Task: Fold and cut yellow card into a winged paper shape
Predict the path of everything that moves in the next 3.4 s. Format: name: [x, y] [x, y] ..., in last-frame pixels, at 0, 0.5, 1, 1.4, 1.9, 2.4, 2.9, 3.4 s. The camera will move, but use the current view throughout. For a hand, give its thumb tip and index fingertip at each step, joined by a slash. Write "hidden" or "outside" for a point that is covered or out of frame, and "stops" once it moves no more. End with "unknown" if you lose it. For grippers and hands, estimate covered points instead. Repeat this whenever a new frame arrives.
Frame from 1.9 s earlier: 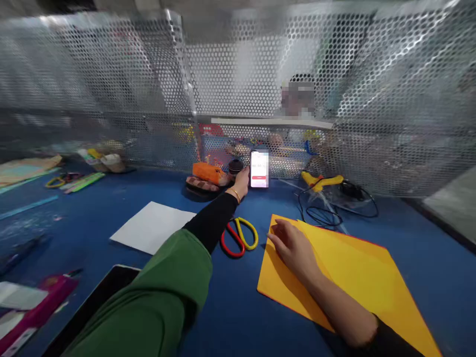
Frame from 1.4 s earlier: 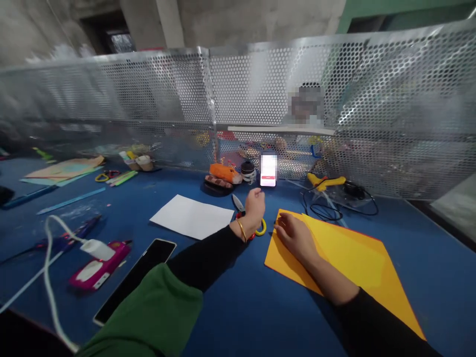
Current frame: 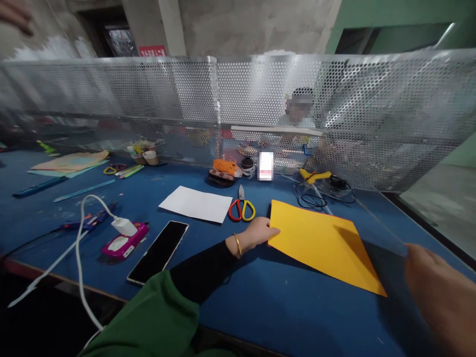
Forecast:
yellow card sheet: [318, 241] [300, 240] [317, 225] [334, 210] [391, 222] [432, 245] [410, 234] [367, 337]
red card backed with orange sheet: [318, 213] [304, 212] [297, 221] [290, 231] [294, 205] [293, 176] [282, 163] [311, 234]
pointed yellow card offcut: [387, 228] [409, 269] stops
left hand: [278, 230]/[273, 233] [266, 237]/[259, 242] [266, 222]/[261, 211] [267, 219]/[266, 217] [271, 208]/[271, 211] [279, 207]/[276, 206] [269, 209]/[266, 204] [275, 227]/[272, 226]
right hand: [410, 258]/[402, 264] [300, 275]/[293, 258] unknown

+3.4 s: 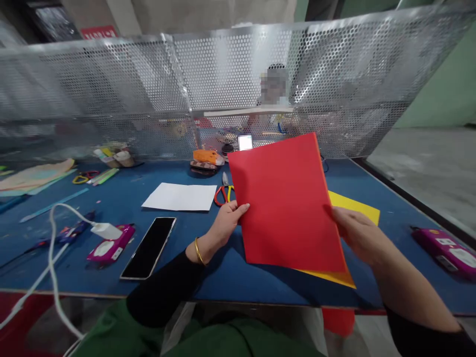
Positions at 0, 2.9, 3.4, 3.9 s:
yellow card sheet: [331, 276] [410, 208] [419, 196] [429, 182]
red card backed with orange sheet: [285, 205] [182, 166] [319, 188] [299, 212]
left hand: [252, 204]/[252, 205] [213, 194]/[207, 191] [297, 198]/[296, 195] [293, 224]/[303, 227]
right hand: [325, 208]/[316, 212] [458, 213]/[460, 209] unknown

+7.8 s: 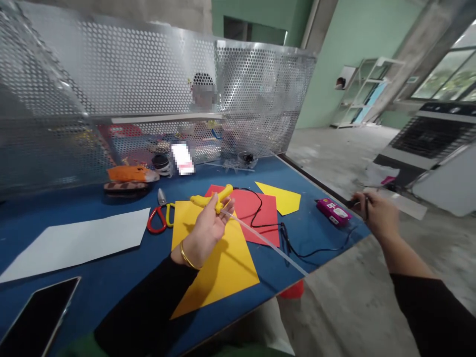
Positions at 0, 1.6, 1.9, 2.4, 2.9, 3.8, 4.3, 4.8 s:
yellow hot glue gun: [212, 200] [209, 200] [209, 202] [206, 202] [216, 200] [238, 173] [232, 179] [244, 178]
small clear plastic piece: [231, 164] [231, 164] [231, 164] [224, 166] [273, 180] [269, 183] [264, 185] [264, 185]
left hand: [218, 196]/[223, 195] [210, 195]/[218, 194] [208, 199]/[214, 197] [206, 200]/[212, 199] [209, 196]/[221, 197] [240, 202]/[240, 203] [244, 209]/[243, 200] [250, 212]/[236, 192]

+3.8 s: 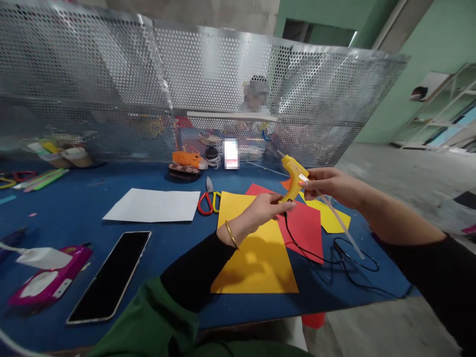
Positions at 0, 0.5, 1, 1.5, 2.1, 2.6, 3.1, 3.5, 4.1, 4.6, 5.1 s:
yellow card sheet: [253, 248] [253, 248] [253, 248] [253, 248] [254, 242] [255, 242] [296, 234] [253, 299] [253, 256] [258, 260] [257, 262]
yellow hot glue gun: [295, 175] [288, 179] [299, 180] [325, 191] stops
left hand: [294, 203]/[292, 204] [296, 211]/[296, 202] [304, 215]/[285, 193] [287, 205]/[282, 200] [227, 217]/[221, 207] [234, 230]/[233, 223] [219, 232]/[221, 230] [215, 310]/[222, 302] [220, 260]/[212, 244] [219, 262]/[216, 247] [217, 262]/[217, 246]
right hand: [297, 182]/[295, 186] [302, 205]/[299, 210] [296, 192]/[293, 199] [317, 190]/[319, 191] [264, 217]/[277, 219] [269, 210]/[279, 200] unknown

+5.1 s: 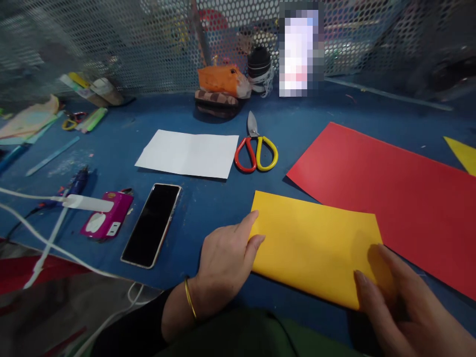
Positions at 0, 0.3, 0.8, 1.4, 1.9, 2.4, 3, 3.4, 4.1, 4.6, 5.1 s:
yellow card sheet: [314, 246] [309, 244] [311, 245] [308, 244] [308, 244] [313, 241] [311, 247] [314, 247] [310, 250] [310, 253] [348, 297]
left hand: [255, 235]/[255, 213] [257, 234]/[256, 215] [278, 251]/[300, 235] [296, 259]/[316, 231] [314, 282]/[317, 235] [310, 280]/[311, 233] [299, 353]/[291, 268] [295, 344]/[290, 279] [259, 324]/[250, 272] [284, 281]/[285, 267] [310, 299]/[313, 279]
right hand: [356, 281]/[372, 250] [353, 276]/[369, 248] [359, 274]/[367, 248] [370, 274]/[369, 247] [364, 279]/[376, 252] [289, 318]/[304, 263] [292, 328]/[291, 281] [292, 327]/[293, 282] [352, 333]/[364, 307] [383, 320]/[346, 287] [347, 314]/[320, 290]

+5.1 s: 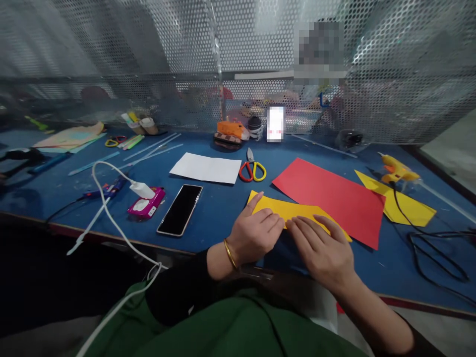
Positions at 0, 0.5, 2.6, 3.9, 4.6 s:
yellow card sheet: [294, 214] [289, 208] [248, 153] [281, 179] [282, 183]
red and yellow handled scissors: [251, 167] [251, 167] [271, 179] hidden [331, 184]
left hand: [281, 225]/[284, 222] [274, 210]/[274, 214] [233, 157]/[231, 154] [242, 156]/[253, 161] [243, 160]/[251, 160]
right hand: [298, 233]/[286, 222] [344, 224]/[337, 222] [254, 162]/[256, 160] unknown

